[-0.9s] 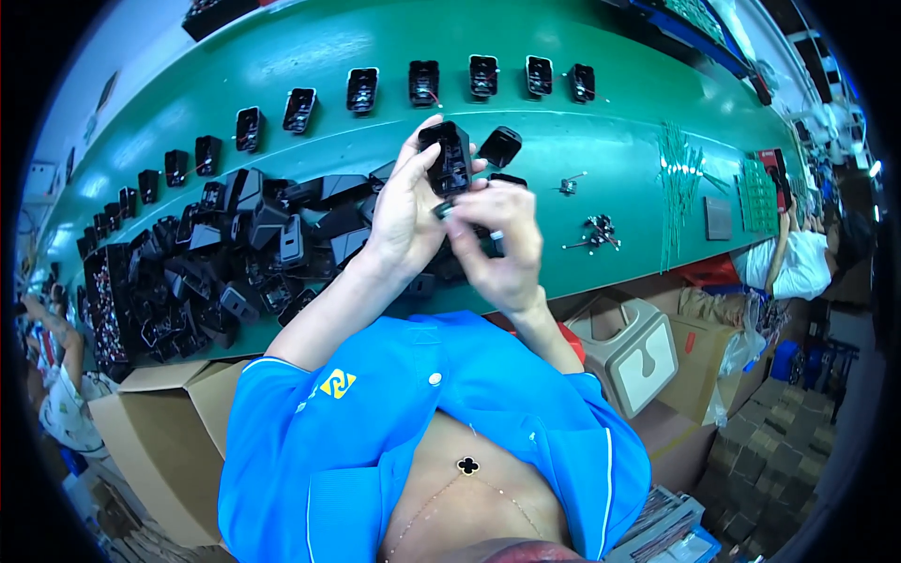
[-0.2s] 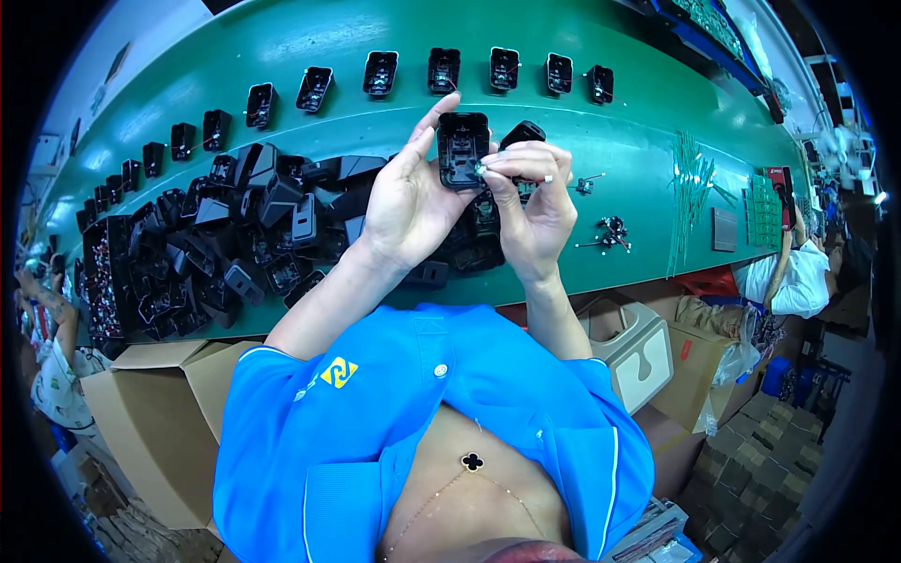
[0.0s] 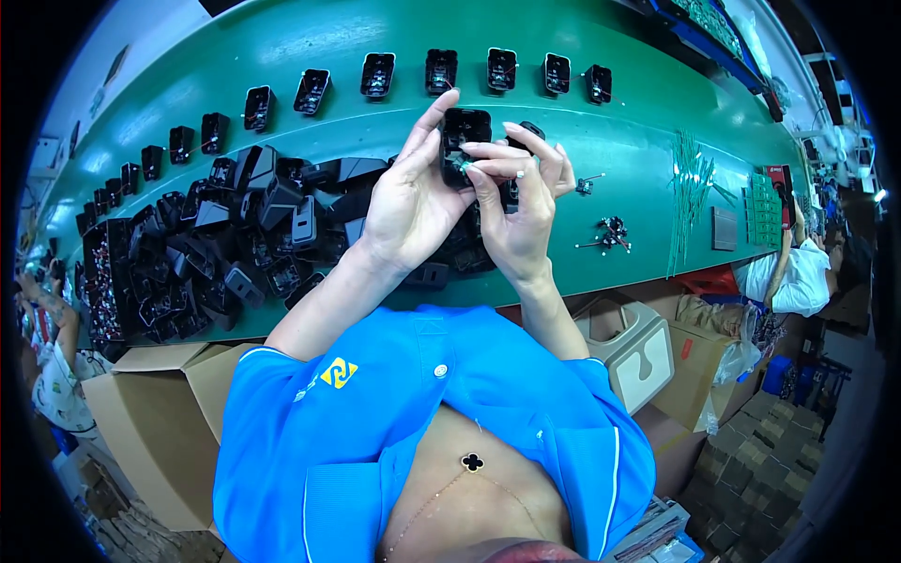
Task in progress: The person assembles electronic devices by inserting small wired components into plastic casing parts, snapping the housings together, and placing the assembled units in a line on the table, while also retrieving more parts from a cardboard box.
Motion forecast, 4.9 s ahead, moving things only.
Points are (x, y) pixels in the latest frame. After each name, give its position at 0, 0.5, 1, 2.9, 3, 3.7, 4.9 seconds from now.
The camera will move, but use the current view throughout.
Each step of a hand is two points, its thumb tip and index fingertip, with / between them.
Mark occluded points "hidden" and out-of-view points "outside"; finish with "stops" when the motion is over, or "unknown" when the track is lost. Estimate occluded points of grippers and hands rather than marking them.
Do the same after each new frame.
black plastic casing: (466, 145) (472, 136) (487, 132) (644, 97) stops
small wired circuit board: (463, 165) (480, 154) hidden hidden hidden hidden hidden
black plastic casing: (525, 137) (525, 137) (525, 137) (519, 121) (519, 116) (544, 147) (617, 152)
left hand: (432, 129)/(456, 95) (451, 141)/(456, 101) (476, 151)/(468, 99) (498, 109)/(520, 101) (503, 107)/(524, 97) (527, 134)/(543, 112) (595, 182)/(595, 131)
right hand: (471, 172)/(475, 169) (478, 159)/(485, 151) (485, 171)/(490, 157) (618, 161)/(628, 150) (613, 171)/(624, 160) (589, 186)/(593, 181) (572, 180)/(596, 167)

